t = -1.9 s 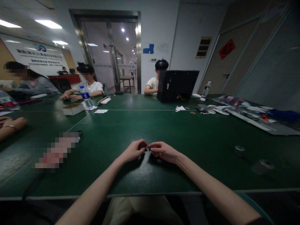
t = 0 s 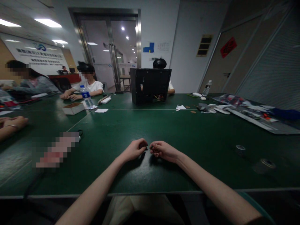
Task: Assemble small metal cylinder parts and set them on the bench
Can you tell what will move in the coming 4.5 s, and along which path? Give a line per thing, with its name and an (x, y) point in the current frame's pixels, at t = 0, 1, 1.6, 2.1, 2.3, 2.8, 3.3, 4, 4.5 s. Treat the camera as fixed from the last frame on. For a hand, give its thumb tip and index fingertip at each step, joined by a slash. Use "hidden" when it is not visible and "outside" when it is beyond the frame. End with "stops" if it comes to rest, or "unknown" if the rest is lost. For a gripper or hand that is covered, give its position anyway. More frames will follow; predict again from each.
large metal cylinder: (264, 166) (264, 166) (264, 166) (264, 166) (263, 164) (168, 150) (147, 154) (146, 153) (145, 152)
left hand: (146, 148)/(148, 148) (147, 148)/(148, 147) (146, 148)/(148, 147) (146, 148)/(148, 147) (146, 149)/(148, 147) (146, 148)/(147, 147) (144, 148)/(146, 148) (144, 140)/(144, 145) (148, 146)/(145, 148)
right hand: (152, 144)/(151, 149) (243, 142)/(241, 139) (242, 147)/(240, 145) (257, 156)/(262, 155) (256, 164)/(257, 161) (170, 154)/(164, 143) (149, 162)/(143, 151) (144, 164)/(142, 148) (146, 158)/(143, 144)

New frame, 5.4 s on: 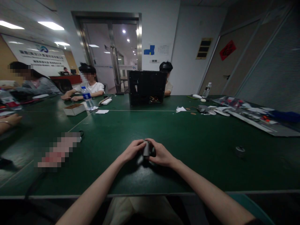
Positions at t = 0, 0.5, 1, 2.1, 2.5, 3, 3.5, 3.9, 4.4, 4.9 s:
left hand: (147, 143)/(147, 148) (149, 144)/(147, 148) (148, 145)/(149, 147) (147, 145)/(150, 145) (148, 143)/(148, 145) (148, 146)/(150, 144) (148, 148)/(151, 145) (149, 151)/(150, 146) (149, 157)/(149, 148) (149, 157)/(149, 148)
right hand: (148, 158)/(145, 140) (148, 155)/(147, 140) (149, 155)/(146, 139) (146, 157)/(145, 140) (148, 156)/(147, 141) (147, 158)/(146, 141) (148, 153)/(147, 141) (150, 144)/(147, 143) (151, 143)/(150, 143) (155, 154)/(153, 154)

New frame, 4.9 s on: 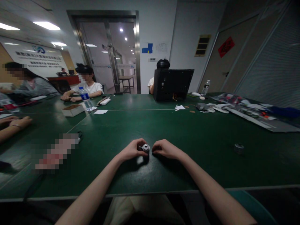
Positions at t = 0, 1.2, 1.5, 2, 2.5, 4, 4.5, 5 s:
large metal cylinder: (146, 150) (146, 150) (169, 142) (266, 168) hidden (262, 165) stops
tiny metal nut: hidden hidden (154, 153) (154, 153) (154, 153) (147, 143) stops
left hand: (147, 156)/(147, 147) (139, 148)/(143, 144) (138, 149)/(143, 144) (140, 149)/(144, 145) (140, 149)/(144, 145) (146, 144)/(146, 144) (146, 142)/(146, 143) (146, 141)/(145, 146)
right hand: (154, 153)/(152, 153) (146, 157)/(144, 148) (167, 147)/(168, 142) (254, 166)/(262, 164) (223, 154)/(231, 144) (147, 142)/(148, 143) (148, 139)/(147, 141) (146, 144)/(146, 141)

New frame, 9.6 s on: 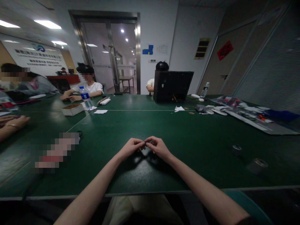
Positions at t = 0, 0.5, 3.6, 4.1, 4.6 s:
small metal cylinder: (236, 151) (236, 151) (236, 151) (226, 147) (155, 143)
right hand: (146, 144)/(145, 143) (145, 145)/(145, 143) (245, 147)/(250, 145) (229, 147)/(224, 145) (158, 147)/(153, 137)

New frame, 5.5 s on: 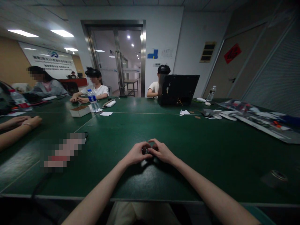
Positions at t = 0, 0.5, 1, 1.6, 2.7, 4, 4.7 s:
left hand: (152, 156)/(152, 150) (151, 153)/(152, 148) (151, 154)/(152, 148) (151, 157)/(152, 148) (152, 154)/(152, 145) (152, 149)/(150, 147) (150, 146)/(150, 142)

